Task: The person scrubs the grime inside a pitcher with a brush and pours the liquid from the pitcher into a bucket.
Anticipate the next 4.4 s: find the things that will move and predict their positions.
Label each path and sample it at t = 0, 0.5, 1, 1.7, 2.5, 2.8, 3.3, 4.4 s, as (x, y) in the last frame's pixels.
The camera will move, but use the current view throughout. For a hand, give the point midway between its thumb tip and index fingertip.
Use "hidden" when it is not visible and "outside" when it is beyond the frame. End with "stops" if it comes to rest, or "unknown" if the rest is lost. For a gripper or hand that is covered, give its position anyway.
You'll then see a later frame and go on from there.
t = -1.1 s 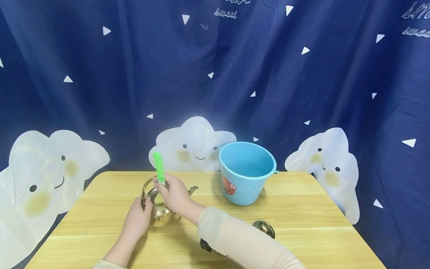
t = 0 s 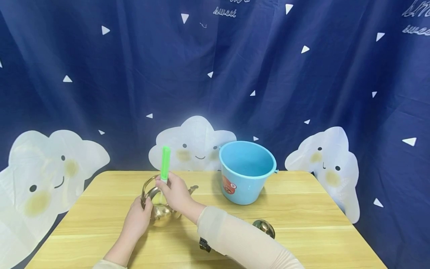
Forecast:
sponge brush with green handle: (164, 176) (167, 176) (169, 176) (169, 177) (169, 179) (168, 181) (166, 183) (161, 186)

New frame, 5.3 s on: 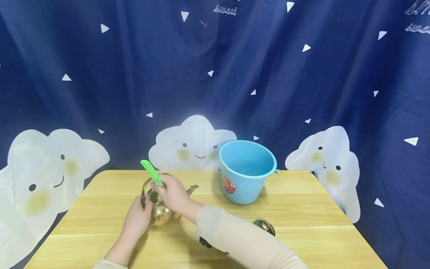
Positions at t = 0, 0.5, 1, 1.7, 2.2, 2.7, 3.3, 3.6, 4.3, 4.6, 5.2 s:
sponge brush with green handle: (157, 181) (158, 177) (161, 174) (166, 173) (167, 173) (167, 173) (168, 173) (168, 174) (169, 175) (169, 176) (167, 178)
right hand: (148, 186) (149, 183) (151, 180) (155, 179) stops

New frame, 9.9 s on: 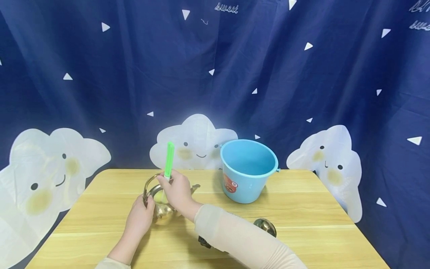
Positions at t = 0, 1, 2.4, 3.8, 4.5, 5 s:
sponge brush with green handle: (167, 173) (167, 175) (170, 176) (176, 170) (189, 165) (200, 167)
right hand: (155, 178) (154, 177) (157, 178) (164, 168) (178, 161) (189, 164)

